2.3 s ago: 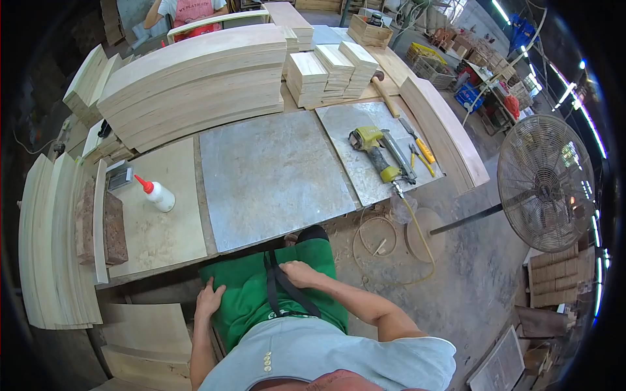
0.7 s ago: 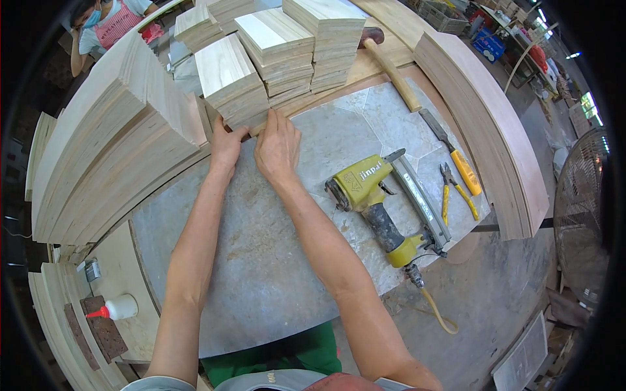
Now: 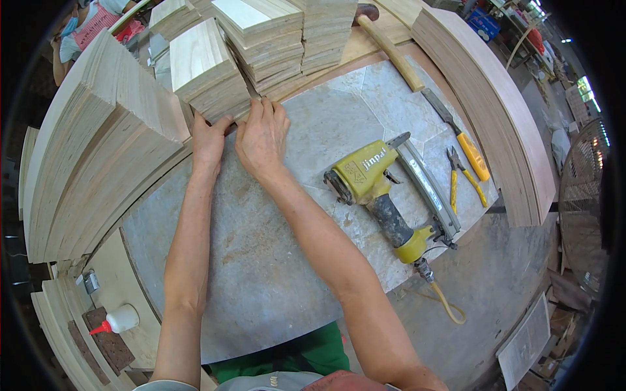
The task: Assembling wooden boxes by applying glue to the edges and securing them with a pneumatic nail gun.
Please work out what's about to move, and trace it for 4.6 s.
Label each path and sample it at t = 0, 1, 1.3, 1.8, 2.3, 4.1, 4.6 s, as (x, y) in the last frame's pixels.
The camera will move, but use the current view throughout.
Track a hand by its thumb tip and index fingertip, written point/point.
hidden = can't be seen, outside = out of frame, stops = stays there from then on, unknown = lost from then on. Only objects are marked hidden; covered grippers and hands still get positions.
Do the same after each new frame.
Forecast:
stack of short wooden boards: (208, 74) (208, 73) (209, 75) (198, 82) (210, 74) (212, 72) (213, 70)
stack of short wooden boards: (325, 29) (325, 29) (325, 29) (325, 29) (325, 29) (325, 17) (323, 15)
left hand: (229, 115)/(218, 105) (194, 112)/(204, 110) (195, 115)/(204, 112) (193, 120)/(203, 110) (218, 119)/(202, 98) (198, 106)/(210, 97) (201, 102)/(209, 96)
right hand: (246, 123)/(256, 102) (244, 119)/(253, 92) (247, 117)/(254, 95) (242, 123)/(242, 96) (251, 116)/(255, 99) (342, 61)/(346, 57) (330, 57)/(324, 56)

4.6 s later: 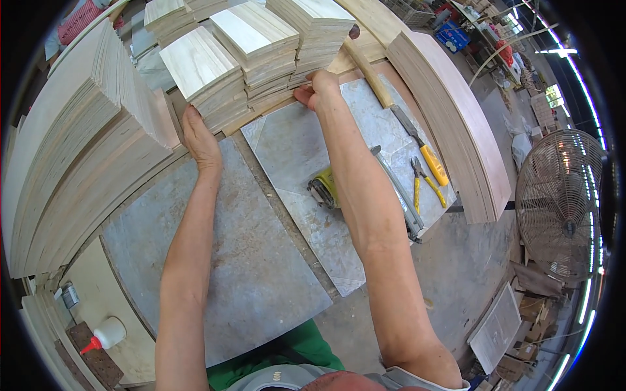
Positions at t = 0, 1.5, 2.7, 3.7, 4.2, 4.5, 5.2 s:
stack of short wooden boards: (205, 78) (197, 83) (207, 82) (207, 82) (207, 82) (204, 77) (216, 69)
stack of short wooden boards: (315, 35) (298, 48) (294, 36) (297, 37) (290, 33) (298, 33) (318, 30)
left hand: (189, 109)/(195, 103) (182, 110)/(187, 100) (282, 122)/(279, 113) (303, 101)/(294, 89) (223, 142)/(206, 127) (217, 119)/(196, 99) (230, 115)/(196, 90)
right hand: (312, 73)/(306, 71) (306, 85)/(327, 70) (324, 75)/(319, 61) (326, 75)/(320, 63) (323, 75)/(315, 63) (324, 76)/(314, 65) (331, 84)/(322, 76)

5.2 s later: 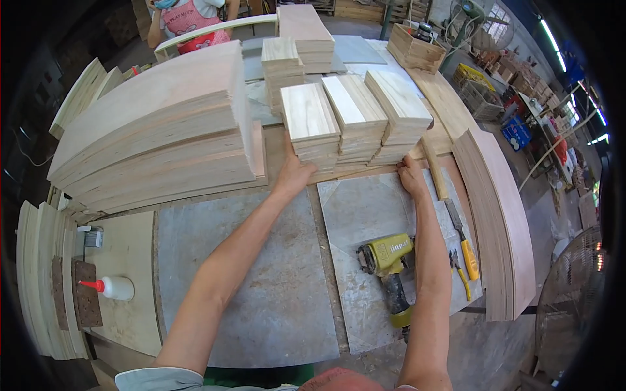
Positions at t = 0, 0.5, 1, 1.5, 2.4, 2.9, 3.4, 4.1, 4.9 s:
small black stapler-like tool: hidden (65, 193) (65, 193) (65, 193) (65, 193) (65, 193) (65, 193) (65, 193) (52, 188)
stack of short wooden boards: (312, 124) (299, 141) stops
left hand: (311, 168)/(288, 135) (242, 319)/(244, 301) outside/(190, 384) (191, 390)/(190, 380) unknown
right hand: (400, 167)/(395, 157) (409, 170)/(409, 152) (222, 299)/(216, 286) (218, 301)/(215, 289) (217, 296)/(216, 292) (222, 297)/(220, 291) (225, 295)/(222, 289) (227, 301)/(223, 296) (238, 310)/(231, 302)

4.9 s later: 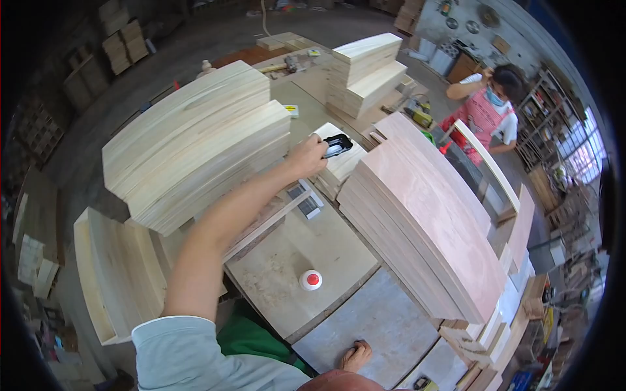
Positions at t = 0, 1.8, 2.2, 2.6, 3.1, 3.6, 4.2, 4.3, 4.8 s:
small black stapler-like tool: (336, 146) (173, 103) (188, 112) hidden hidden hidden hidden hidden hidden
left hand: (322, 162)/(318, 155) (172, 110)/(172, 107) (184, 114)/(186, 113) (182, 114)/(186, 113) unknown
right hand: (354, 350)/(356, 344) (322, 358)/(323, 359) (318, 359)/(320, 360) (311, 365)/(313, 365) (292, 356)/(291, 359) (307, 367)/(309, 364) (361, 364)/(365, 359) (361, 364)/(365, 359) (368, 359)/(370, 356)

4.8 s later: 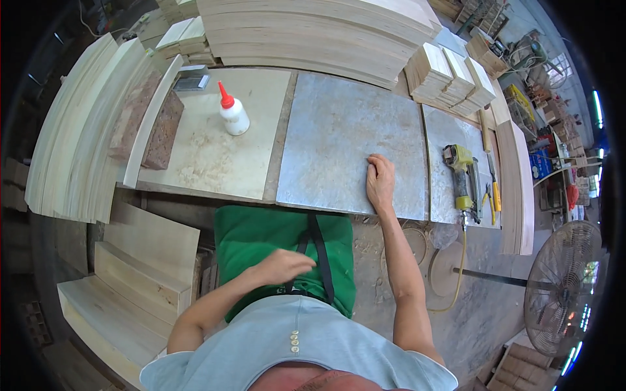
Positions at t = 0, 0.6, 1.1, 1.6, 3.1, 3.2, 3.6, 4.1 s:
left hand: (309, 270)/(311, 262) (258, 229)/(260, 225) (285, 206)/(289, 176) (283, 208)/(288, 176) (298, 207)/(295, 183) stops
right hand: (372, 166)/(370, 160) (351, 180)/(361, 165) (340, 209)/(353, 181) (338, 210)/(352, 183) (359, 199)/(363, 183) stops

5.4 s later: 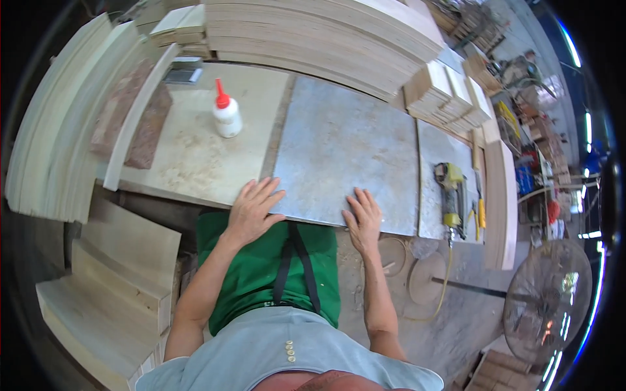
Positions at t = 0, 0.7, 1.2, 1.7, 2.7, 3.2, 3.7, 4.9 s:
white glue bottle with red nozzle: (226, 114) (226, 114) (226, 114) (226, 114) (226, 114) (222, 114) (314, 110) (251, 89)
left hand: (282, 217)/(282, 192) (280, 217)/(281, 192) (281, 217)/(281, 192) (281, 217)/(281, 192) (237, 161)/(221, 142) (230, 126)/(216, 107) (315, 122)/(302, 99) (259, 102)/(239, 84)

